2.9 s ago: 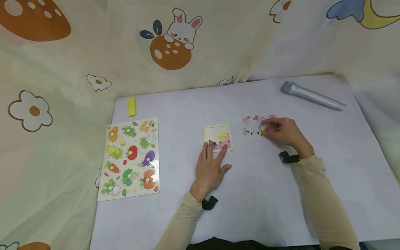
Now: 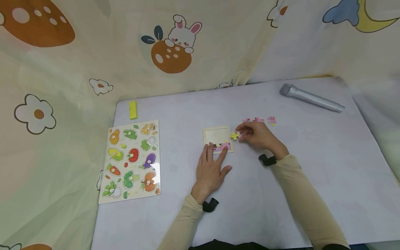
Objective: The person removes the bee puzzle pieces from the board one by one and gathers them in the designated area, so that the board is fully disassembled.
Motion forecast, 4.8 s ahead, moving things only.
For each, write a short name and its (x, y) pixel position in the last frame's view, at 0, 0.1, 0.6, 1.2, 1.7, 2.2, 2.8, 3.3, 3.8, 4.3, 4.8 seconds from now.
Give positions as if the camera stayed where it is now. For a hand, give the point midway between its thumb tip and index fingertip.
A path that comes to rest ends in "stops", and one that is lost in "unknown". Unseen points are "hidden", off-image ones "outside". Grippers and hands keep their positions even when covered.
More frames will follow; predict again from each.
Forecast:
yellow and pink bee-face puzzle piece: (236, 136) (241, 134) (268, 129) (275, 131) stops
right hand: (240, 135) (246, 133) (273, 128) (282, 131) (280, 132) (271, 128) (225, 137) (214, 144) (213, 146) stops

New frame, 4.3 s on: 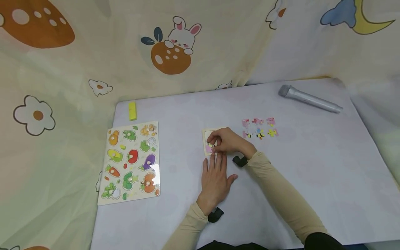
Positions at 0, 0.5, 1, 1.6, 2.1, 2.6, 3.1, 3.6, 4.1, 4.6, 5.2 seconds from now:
pink corner puzzle piece with bee stripes: (210, 148) (210, 148) (210, 145) (209, 145) (212, 144) (225, 139) (246, 140) (251, 145) stops
right hand: (212, 148) (212, 147) (212, 146) (212, 146) (215, 143) (229, 138) (251, 139) (257, 147) (255, 148) (254, 149) (230, 145)

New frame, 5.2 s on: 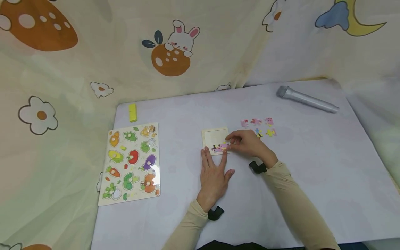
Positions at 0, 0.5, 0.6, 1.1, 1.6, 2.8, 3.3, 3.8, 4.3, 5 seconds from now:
pink edge puzzle piece with bee legs: (217, 148) (217, 147) (217, 147) (217, 147) (216, 148) (245, 137) (262, 141) stops
right hand: (229, 145) (216, 148) (216, 149) (215, 149) (216, 149) (248, 137) (266, 141) (268, 146) (267, 145) (236, 145)

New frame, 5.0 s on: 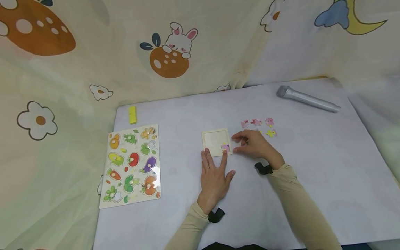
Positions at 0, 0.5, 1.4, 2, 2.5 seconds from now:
pink corner puzzle piece: (226, 148) (226, 148) (225, 147) (225, 148) (240, 142)
right hand: (236, 146) (229, 148) (228, 149) (227, 149) (243, 143)

